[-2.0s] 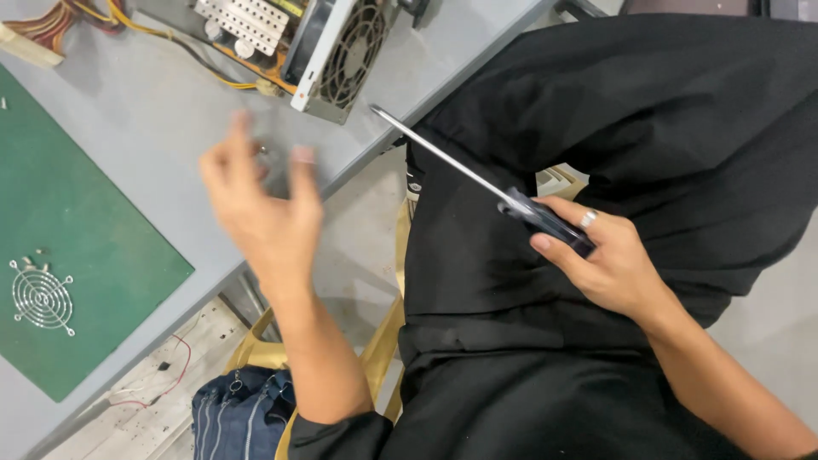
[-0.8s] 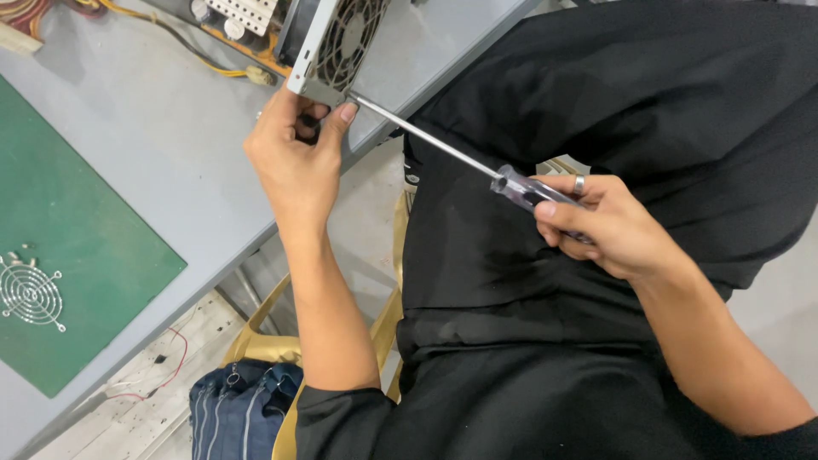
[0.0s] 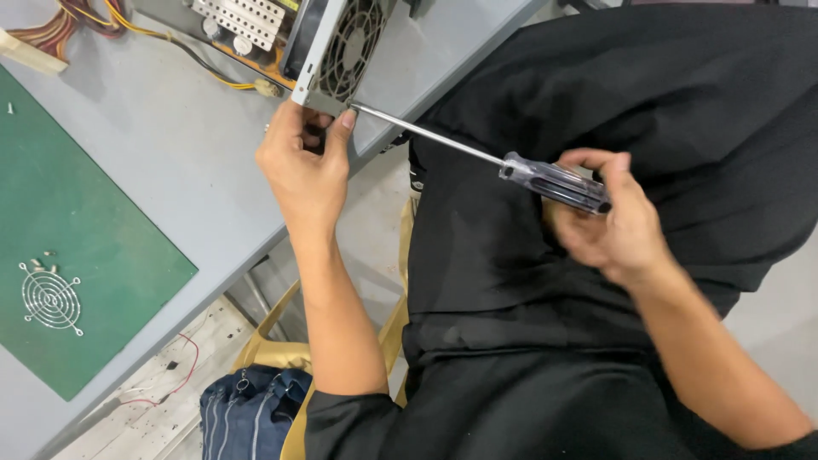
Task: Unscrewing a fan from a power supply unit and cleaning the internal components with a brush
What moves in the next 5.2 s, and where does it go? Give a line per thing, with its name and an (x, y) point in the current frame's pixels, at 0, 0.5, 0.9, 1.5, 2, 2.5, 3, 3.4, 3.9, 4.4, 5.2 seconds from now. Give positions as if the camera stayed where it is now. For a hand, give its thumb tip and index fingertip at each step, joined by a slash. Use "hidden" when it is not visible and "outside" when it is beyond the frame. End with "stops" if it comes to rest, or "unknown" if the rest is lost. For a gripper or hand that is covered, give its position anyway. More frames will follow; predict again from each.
screwdriver with clear and black handle: (505, 165) (511, 164) (500, 188) (509, 173) (512, 161) (508, 166) (500, 178) (505, 200) (521, 171) (508, 163) (508, 171)
small silver screw: (351, 103) (354, 100) (350, 102) (352, 104) (350, 102) (350, 102) (348, 104) (354, 161) hidden hidden hidden
left hand: (345, 112)/(321, 106) (346, 110)/(325, 126) (343, 113)/(321, 109) (345, 114)/(322, 106) (344, 111)/(324, 127) (344, 111)/(322, 106) (348, 117)/(273, 90) (352, 160)/(348, 144) (251, 152)/(224, 125) (320, 94)/(269, 54) (327, 94)/(294, 64)
right hand: (598, 155)/(564, 164) (605, 198)/(616, 131) (550, 230)/(557, 210) (571, 204)/(579, 181) (605, 187)/(594, 146) (616, 166)/(578, 143) (553, 210)/(544, 177) (568, 220)/(553, 194) (587, 212)/(572, 174) (573, 205)/(557, 166) (558, 221)/(566, 174)

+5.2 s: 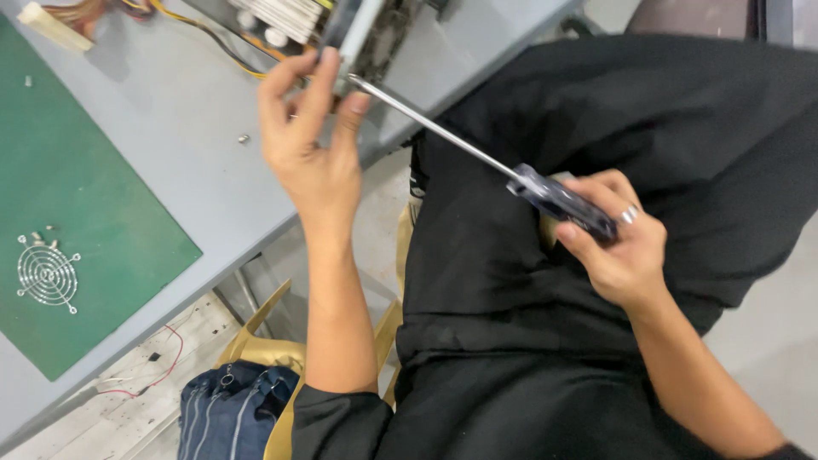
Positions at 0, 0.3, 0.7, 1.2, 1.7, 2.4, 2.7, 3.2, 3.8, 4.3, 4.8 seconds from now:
screwdriver with clear and black handle: (516, 178) (539, 169) (545, 166) (546, 176) (536, 176) (543, 186) (549, 183) (543, 188) (533, 181) (623, 148) (580, 116)
open power supply unit with wires: (313, 23) outside outside outside outside outside outside outside outside outside outside
small silver screw: (351, 78) (352, 81) (340, 81) hidden hidden (371, 87) (362, 86) (374, 88) (386, 90) (316, 103) (251, 114)
left hand: (356, 89)/(332, 58) (359, 92)/(337, 53) (354, 100)/(330, 43) (345, 103)/(386, 72) (359, 97)/(380, 77) (359, 92)/(344, 50) (374, 99)/(389, 74) (348, 85)/(358, 60) (346, 78)/(356, 75) (271, 107)/(257, 99) (383, 76)/outside
right hand: (561, 228)/(571, 184) (592, 224)/(616, 167) (649, 204)/(631, 194) (650, 212)/(649, 183) (621, 193)/(584, 184) (620, 224)/(602, 203) (608, 229)/(639, 182) (584, 233)/(624, 198) (588, 235)/(590, 167) (673, 196)/(649, 160) (640, 154)/(625, 122)

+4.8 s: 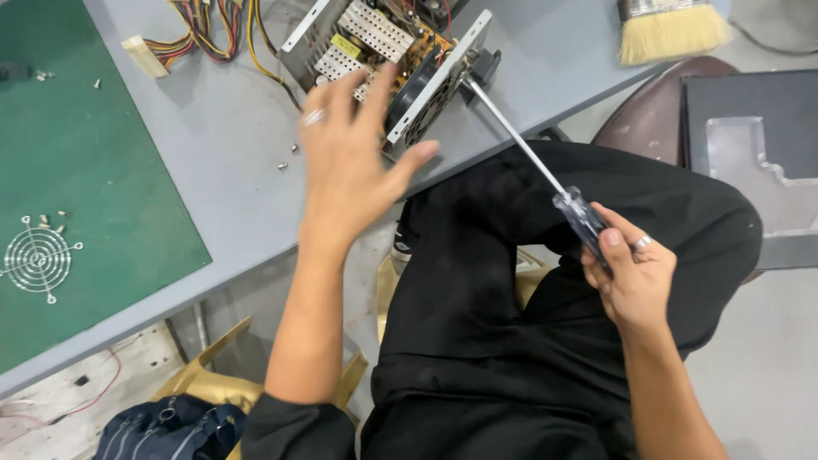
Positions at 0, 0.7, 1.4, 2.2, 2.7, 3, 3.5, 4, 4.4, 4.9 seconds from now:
screwdriver with clear and black handle: (564, 195) (561, 188) (555, 190) (546, 193) (549, 194) (545, 193) (588, 158) (588, 154) (596, 152) (602, 155)
left hand: (432, 137)/(386, 69) (451, 87)/(462, 40) (456, 82)/(471, 57) (447, 88)/(467, 58) (461, 86)/(466, 60) (455, 87)/(466, 59) (456, 91)/(467, 35) (461, 83)/(470, 24) (466, 85)/(480, 53) (452, 85)/(486, 46)
right hand: (608, 230)/(597, 206) (604, 223)/(599, 198) (599, 224)/(589, 199) (593, 227)/(580, 203) (594, 228)/(579, 205) (592, 226)/(578, 203) (651, 167)/(620, 172) (651, 148)/(627, 174) (659, 151)/(613, 194) (641, 188)/(663, 161)

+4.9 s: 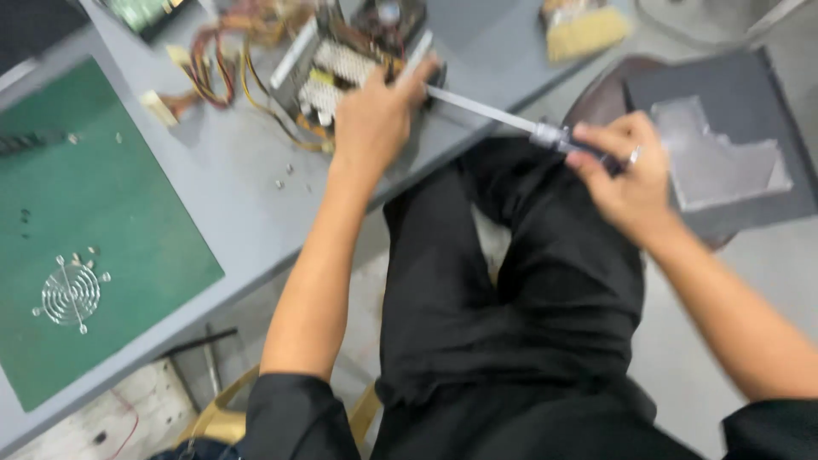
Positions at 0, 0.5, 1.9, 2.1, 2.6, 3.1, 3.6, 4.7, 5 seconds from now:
screwdriver with clear and black handle: (537, 130) (525, 153) (522, 158) (519, 161) (507, 176) (515, 168) (525, 151) (534, 83) (509, 56)
open power supply unit with wires: (345, 87) (350, 82) (359, 71) (351, 72) (350, 73) (348, 76) (355, 72) stops
left hand: (410, 95)/(431, 61) (453, 118)/(443, 78) (438, 96)/(436, 80) (435, 98)/(436, 79) (443, 98)/(430, 77) (391, 107)/(407, 88) (402, 90)/(413, 81) (284, 181)/(287, 174) (316, 123)/(314, 119)
right hand: (573, 151)/(584, 126) (598, 135)/(581, 145) (607, 158)/(595, 138) (593, 165)/(580, 157) (577, 167)/(541, 168) (546, 192)/(555, 168) (574, 176)/(591, 135) (544, 115)/(559, 83) (515, 87)/(533, 49)

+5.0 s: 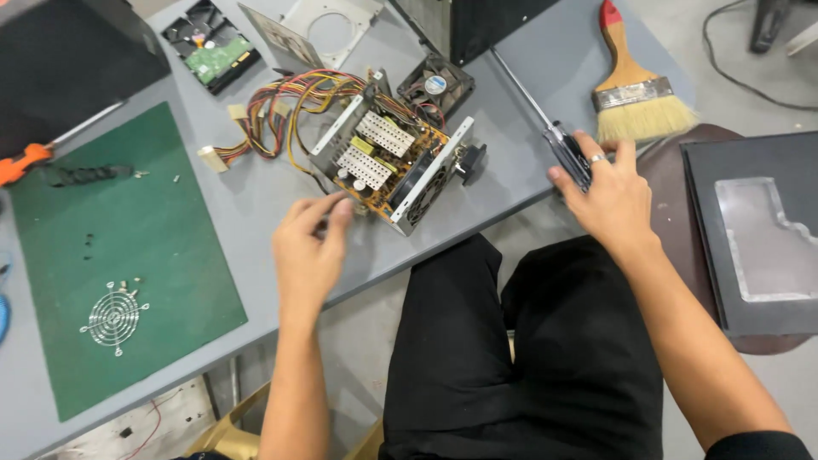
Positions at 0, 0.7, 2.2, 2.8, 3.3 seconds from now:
open power supply unit with wires: (387, 155) (384, 154) (398, 167) stops
black cooling fan: (412, 180) (418, 174) (412, 109) (428, 102) (443, 66)
wooden paintbrush with red tip: (633, 92) (633, 92) (618, 93) (620, 111) (623, 109)
left hand: (345, 203)/(345, 197) (398, 182)/(398, 187) (403, 110)/(386, 85) (409, 133)/(409, 121) (421, 86)/(416, 75)
right hand: (555, 172)/(578, 135) (401, 227)/(429, 146) (588, 109)/(640, 80) (589, 123)/(640, 79) (596, 123)/(645, 79)

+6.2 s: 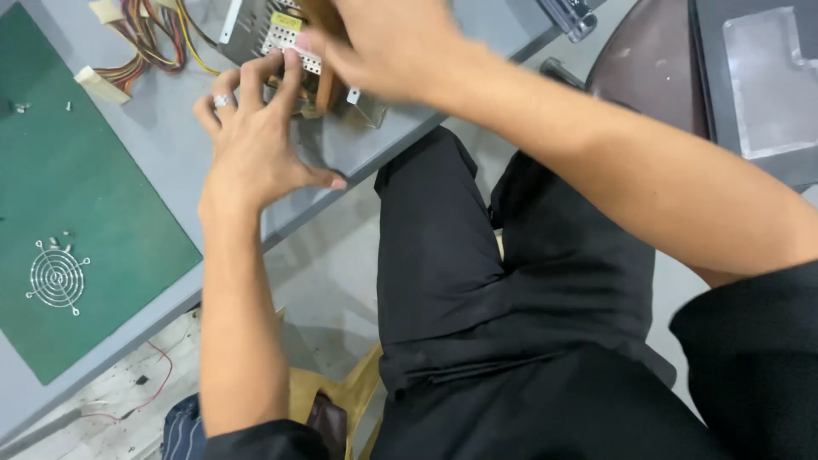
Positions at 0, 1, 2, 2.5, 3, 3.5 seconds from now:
open power supply unit with wires: (307, 57) (300, 30) (296, 35) (323, 68) (322, 56) (322, 51)
wooden paintbrush with red tip: (327, 45) (308, 16) outside (270, 27) (269, 8) outside
left hand: (340, 192)/(292, 58) (305, 177)/(290, 61) (300, 164)/(289, 77) (309, 159)/(293, 100) (315, 153)/(296, 80) (315, 150)/(289, 85)
right hand: (283, 55)/(323, 33) (280, 12)/(354, 20) (262, 12)/outside (233, 11)/outside outside outside

